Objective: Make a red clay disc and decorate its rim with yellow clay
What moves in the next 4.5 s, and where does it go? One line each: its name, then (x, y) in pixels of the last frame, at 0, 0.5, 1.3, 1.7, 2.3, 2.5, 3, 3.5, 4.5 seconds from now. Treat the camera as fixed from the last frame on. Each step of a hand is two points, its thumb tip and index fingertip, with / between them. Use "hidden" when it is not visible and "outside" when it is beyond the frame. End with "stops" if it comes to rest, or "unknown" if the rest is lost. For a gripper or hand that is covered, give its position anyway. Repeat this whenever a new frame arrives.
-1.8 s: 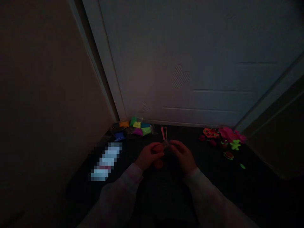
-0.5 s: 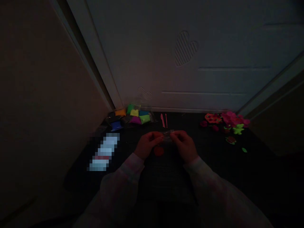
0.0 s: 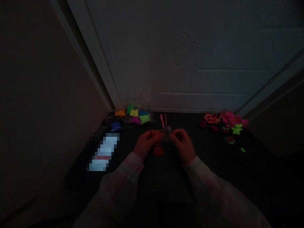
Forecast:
clear bag of red clay: (162, 135) (162, 138) (162, 140) (163, 146) (163, 147) (163, 149) (164, 146) (163, 148) (125, 122)
left hand: (160, 136)/(160, 134) (159, 136)/(160, 134) (158, 136)/(159, 134) (161, 139)/(161, 138) (162, 141)/(162, 141) (163, 142)/(164, 143) (161, 140)/(161, 142) (161, 141)/(158, 142) (132, 126)/(133, 127)
right hand: (170, 136)/(172, 134) (168, 140)/(168, 143) (169, 139)/(170, 140) (167, 141)/(167, 142) (165, 142)/(166, 142) (164, 143)/(165, 143) (168, 140)/(170, 143) (166, 140)/(166, 143) (158, 153)/(156, 146)

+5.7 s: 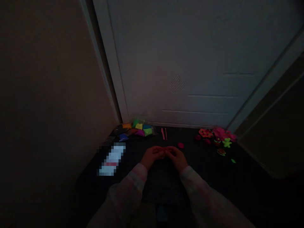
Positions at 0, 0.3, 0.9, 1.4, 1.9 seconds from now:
piece of red clay: (164, 152) (165, 149) (164, 146) stops
left hand: (165, 153)/(164, 150) (165, 147)/(165, 148) (165, 146)/(164, 145) (163, 145)/(162, 144) (159, 143)/(160, 142)
right hand: (165, 152)/(165, 150) (165, 150)/(166, 147) (167, 144)/(166, 144) stops

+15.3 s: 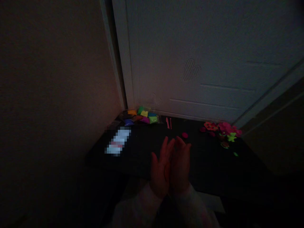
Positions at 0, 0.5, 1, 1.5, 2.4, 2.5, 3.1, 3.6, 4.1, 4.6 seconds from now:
piece of red clay: (170, 168) (161, 143) (169, 136) (171, 136) (170, 138) (169, 138) (171, 136) (170, 140) (170, 138) (170, 137)
left hand: (152, 150)/(166, 138) (148, 128)/(157, 124) (172, 138)/(171, 137) (170, 137)/(171, 135) (171, 139)/(170, 138) (171, 138)/(171, 138) (170, 136)/(170, 134) (173, 143)/(171, 143) (172, 139)/(171, 137) (172, 139)/(170, 139)
right hand: (189, 147)/(178, 138) (165, 144)/(164, 142) (170, 137)/(169, 135) (172, 137)/(170, 134) (171, 139)/(170, 137) (171, 139)/(169, 137) (172, 137)/(171, 136) (172, 138)/(169, 139) (171, 137)/(169, 137) (173, 135)/(170, 136)

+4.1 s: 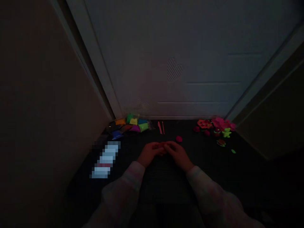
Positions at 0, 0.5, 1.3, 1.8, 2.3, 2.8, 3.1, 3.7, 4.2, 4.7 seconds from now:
piece of red clay: (163, 147) (164, 147) (164, 146) (162, 144) (163, 145) (163, 144) (163, 152) (163, 156) stops
left hand: (165, 149)/(165, 146) (166, 149)/(164, 148) (164, 147)/(164, 144) (164, 146)/(164, 144) (162, 144)/(162, 142) (164, 146)/(164, 143) (160, 144)/(161, 143) (162, 156)/(165, 151) stops
right hand: (164, 146)/(163, 145) (166, 144)/(163, 144) (165, 145)/(164, 145) (164, 146)/(163, 144) (164, 146)/(162, 145) (165, 145)/(164, 144) (165, 148)/(166, 153) (168, 166)/(162, 155) (170, 172)/(164, 159) (168, 172)/(162, 159)

